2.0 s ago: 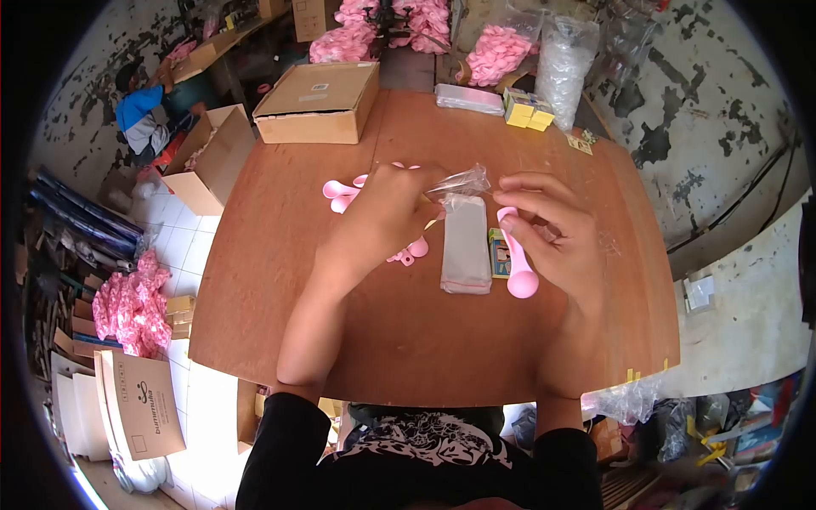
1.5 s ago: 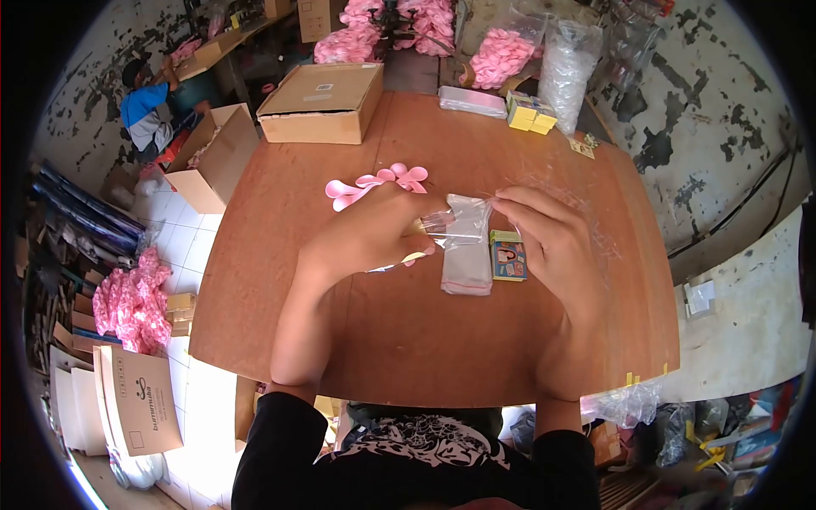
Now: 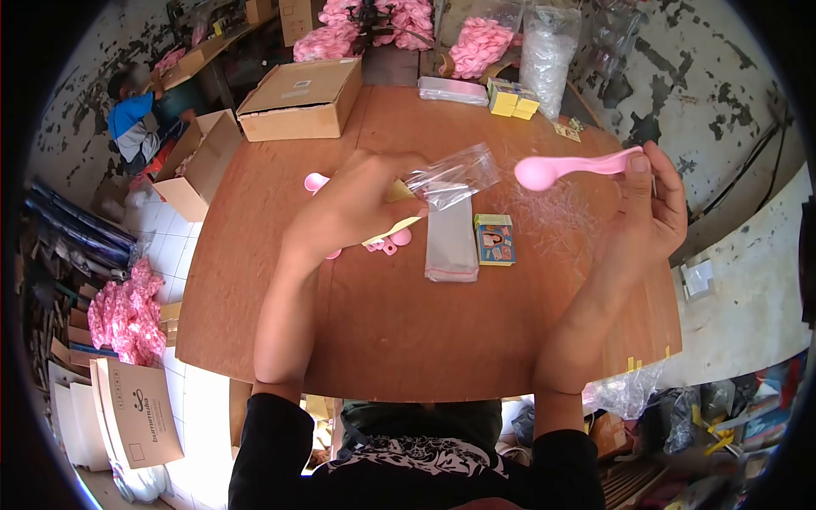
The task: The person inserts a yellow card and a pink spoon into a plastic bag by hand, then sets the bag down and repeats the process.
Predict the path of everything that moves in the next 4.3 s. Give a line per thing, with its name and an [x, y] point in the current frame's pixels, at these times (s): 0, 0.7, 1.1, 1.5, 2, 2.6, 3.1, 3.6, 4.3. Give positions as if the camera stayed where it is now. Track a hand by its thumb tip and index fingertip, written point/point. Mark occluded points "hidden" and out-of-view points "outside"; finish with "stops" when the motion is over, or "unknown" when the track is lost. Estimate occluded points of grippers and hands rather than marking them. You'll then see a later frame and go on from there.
pink plastic spoon: [576, 166] [483, 179] [489, 187] [477, 208] [468, 234] [467, 239] [455, 216] [482, 214] [486, 215]
clear plastic bag: [433, 187] [456, 205] [479, 199] [488, 210] [473, 242] [477, 250] [461, 228] [493, 231] [502, 248]
yellow card: [395, 217] [427, 233] [460, 225] [479, 234] [464, 263] [467, 275] [454, 246] [490, 246] [498, 262]
left hand: [424, 209]/[435, 182] [466, 222]/[474, 165] [478, 219]/[478, 142] [485, 192]/[481, 142] [482, 197]/[490, 184] [479, 202]/[492, 178] [464, 178]/[469, 157] [490, 193]/[498, 177] [469, 195]/[492, 187]
right hand: [629, 151]/[639, 136] [524, 149]/[533, 134] [517, 156]/[520, 143] [520, 164]/[520, 155] [503, 188]/[504, 177] [621, 182]/[615, 180] [532, 201]/[528, 176] [517, 192]/[509, 181] [540, 200]/[530, 195]

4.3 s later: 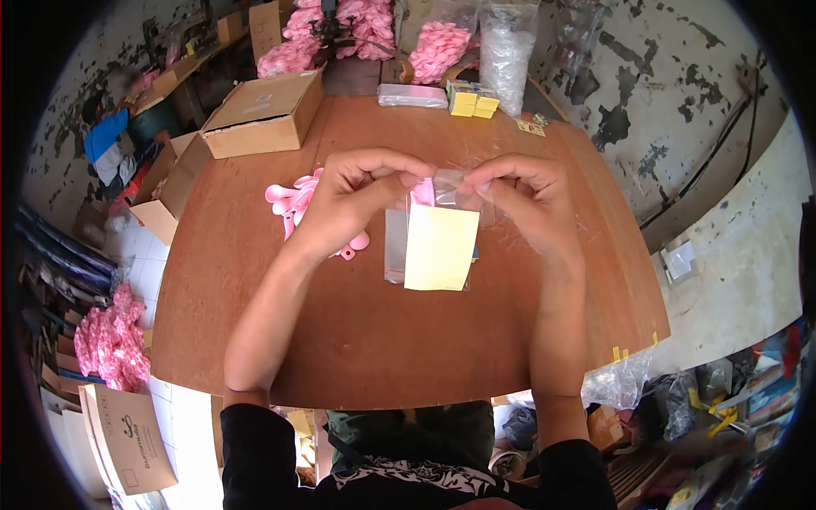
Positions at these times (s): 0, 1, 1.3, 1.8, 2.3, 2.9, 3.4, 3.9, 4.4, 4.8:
pink plastic spoon: [422, 199] [415, 184] [352, 212] hidden hidden hidden hidden hidden hidden hidden
clear plastic bag: [442, 232] [434, 215] [357, 252] hidden hidden hidden hidden hidden hidden hidden
yellow card: [440, 247] [431, 233] [347, 275] hidden hidden hidden hidden hidden hidden hidden
clear plastic bag: hidden hidden [395, 212] [403, 229] [397, 235] [387, 205] [382, 197] [403, 225] [400, 228] [395, 226]
yellow card: [441, 234] [441, 234] [441, 234] hidden hidden [446, 239] [444, 240] [459, 222] [437, 226] [426, 221]
left hand: [403, 180]/[426, 169] [420, 198]/[416, 177] [357, 229]/[364, 192] [305, 451]/[309, 434] [378, 245]/[399, 221] [393, 185]/[395, 169] [384, 188]/[385, 169] [412, 219]/[415, 199] [417, 241]/[427, 215] [414, 234]/[424, 218]
right hand: [480, 177]/[467, 172] [455, 196]/[454, 175] [456, 193]/[457, 160] [422, 254]/[423, 245] [422, 243]/[420, 240] [462, 257]/[458, 243] [464, 231]/[472, 233] [490, 225]/[489, 218] [467, 213]/[466, 210] [459, 205]/[457, 202]

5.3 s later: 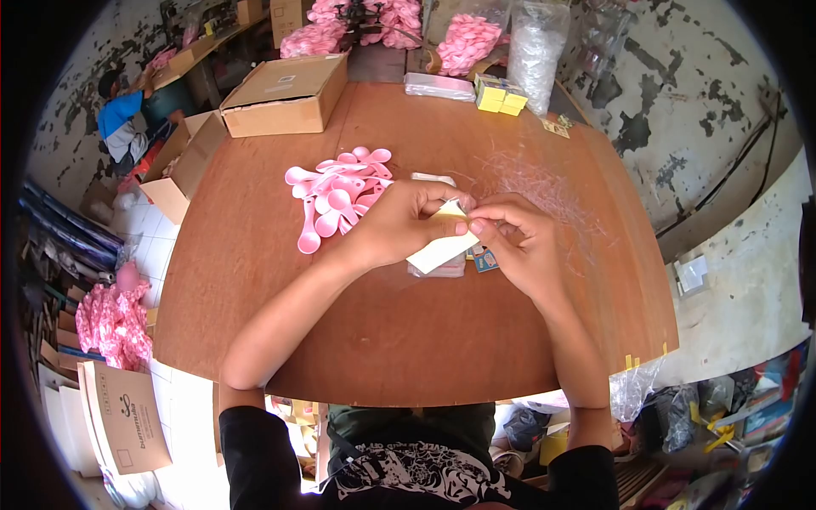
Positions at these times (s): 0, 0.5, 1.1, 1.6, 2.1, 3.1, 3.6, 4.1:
clear plastic bag: [444, 236] [434, 256] [428, 234] [372, 197] [314, 160] [350, 186] [381, 210] [402, 222]
yellow card: [441, 238] [422, 263] [421, 243] [365, 209] [307, 174] [342, 202] [374, 224] [387, 234]
pink plastic spoon: hidden hidden hidden hidden hidden [462, 141] [502, 158] [460, 213]
left hand: [467, 219]/[472, 206] [474, 220]/[480, 215] [440, 238]/[449, 200] unknown
right hand: [475, 218]/[473, 211] [461, 253]/[458, 240] outside unknown

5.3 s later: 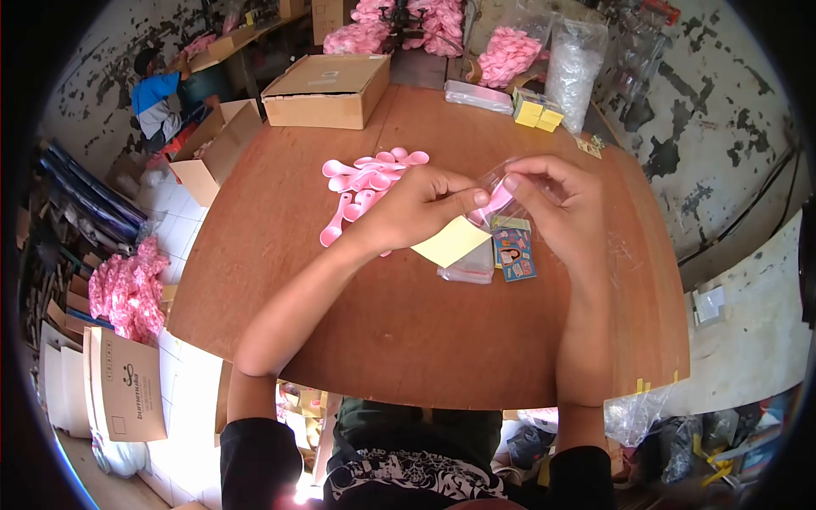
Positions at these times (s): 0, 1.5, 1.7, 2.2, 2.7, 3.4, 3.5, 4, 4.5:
clear plastic bag: [467, 227] [492, 249] [475, 248] [476, 249] [483, 244] [485, 230] [487, 227] [483, 233] [483, 238]
yellow card: [451, 241] [479, 270] [464, 267] [465, 263] [466, 265] [482, 243] [484, 240] [480, 246] [479, 253]
pink plastic spoon: [493, 204] [516, 255] [507, 231] [506, 235] [495, 238] [499, 203] stops
left hand: [487, 198]/[487, 201] [498, 206]/[513, 182] [486, 187]/[501, 163] [493, 191]/[503, 166] [494, 251]/[510, 190] [482, 179]/[487, 172] [481, 177]/[488, 173] [475, 178]/[481, 162] [462, 177]/[480, 170]
right hand: [518, 171]/[517, 160] [605, 178]/[600, 177] [637, 195]/[631, 192] [525, 205]/[521, 180] [515, 196]/[511, 194] [520, 188]/[517, 183] [523, 187]/[520, 182] [518, 191]/[515, 183] [530, 196]/[520, 190]

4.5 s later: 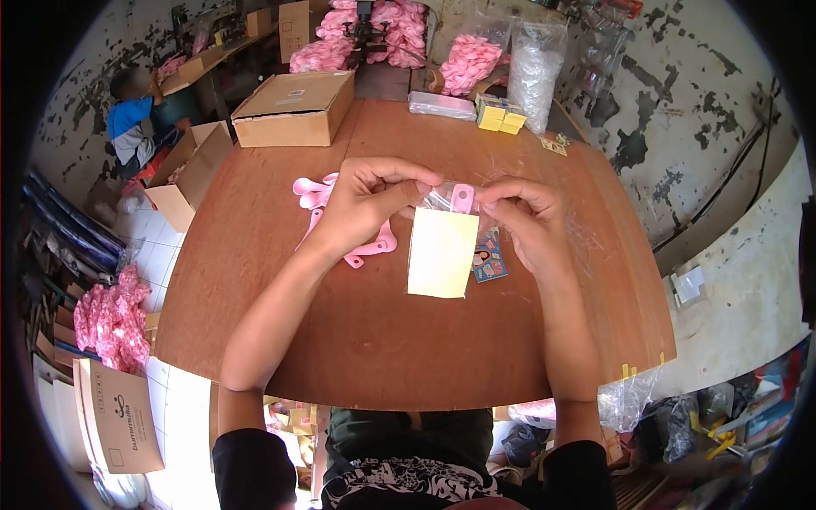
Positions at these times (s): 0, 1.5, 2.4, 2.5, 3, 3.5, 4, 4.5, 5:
clear plastic bag: hidden [440, 239] [437, 242] [437, 249] [435, 237] [436, 222] [436, 236] [453, 254] [425, 288]
yellow card: [488, 256] [488, 256] [488, 256] [488, 256] [488, 256] [477, 249] [475, 225] [449, 257] [402, 298]
left hand: [421, 184]/[437, 176] [307, 437]/[311, 424] [434, 263]/[439, 235] [432, 264]/[436, 238] [435, 221]/[435, 217] [434, 213]/[433, 203] [454, 232]/[461, 205] [468, 246]/[473, 233] [475, 246]/[485, 232]
right hand: [487, 195]/[477, 191] [445, 266]/[445, 257] [448, 242]/[447, 239] [450, 239]/[450, 237] [485, 246]/[479, 235] [508, 254]/[504, 245] [522, 206]/[518, 202] [485, 238]/[486, 230] [461, 272]/[455, 263]

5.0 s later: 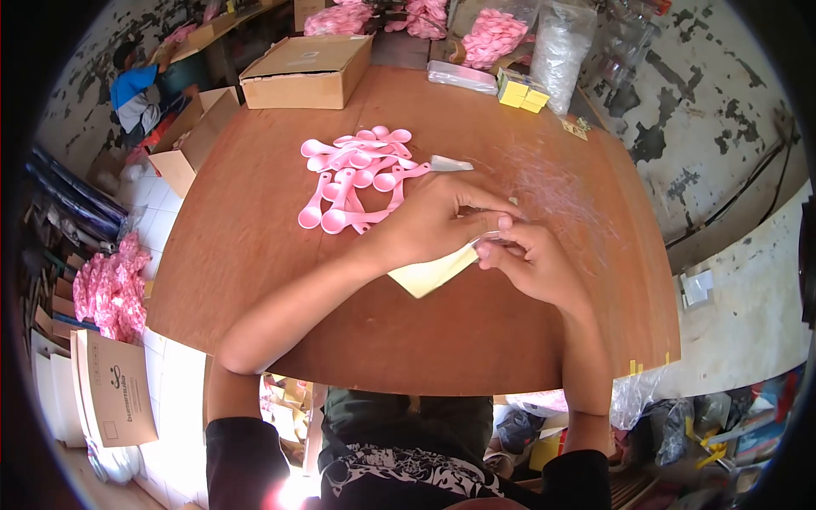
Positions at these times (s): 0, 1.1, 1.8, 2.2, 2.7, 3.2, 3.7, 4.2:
clear plastic bag: [444, 261] [345, 134] [374, 144] [367, 145] [352, 143] [346, 146] [352, 148] [350, 138]
yellow card: [433, 270] [270, 172] [353, 173] [340, 169] [293, 165] [281, 167] [299, 165] [304, 152]
pink plastic spoon: hidden [378, 215] [378, 215] [378, 215] [378, 215] [378, 215] [386, 204] [396, 192]
left hand: [504, 219]/[514, 205] [357, 98]/[358, 54] [388, 122]/[398, 73] [380, 119]/[395, 70] [366, 108]/[375, 66] [361, 111]/[368, 68] [371, 123]/[378, 73] [372, 116]/[376, 69]
right hand: [484, 247]/[477, 236] [441, 417]/[433, 411] [429, 430]/[426, 428] [436, 422]/[436, 420] outside [385, 250]/[374, 231] [369, 214]/[359, 196] [404, 172]/[394, 161]

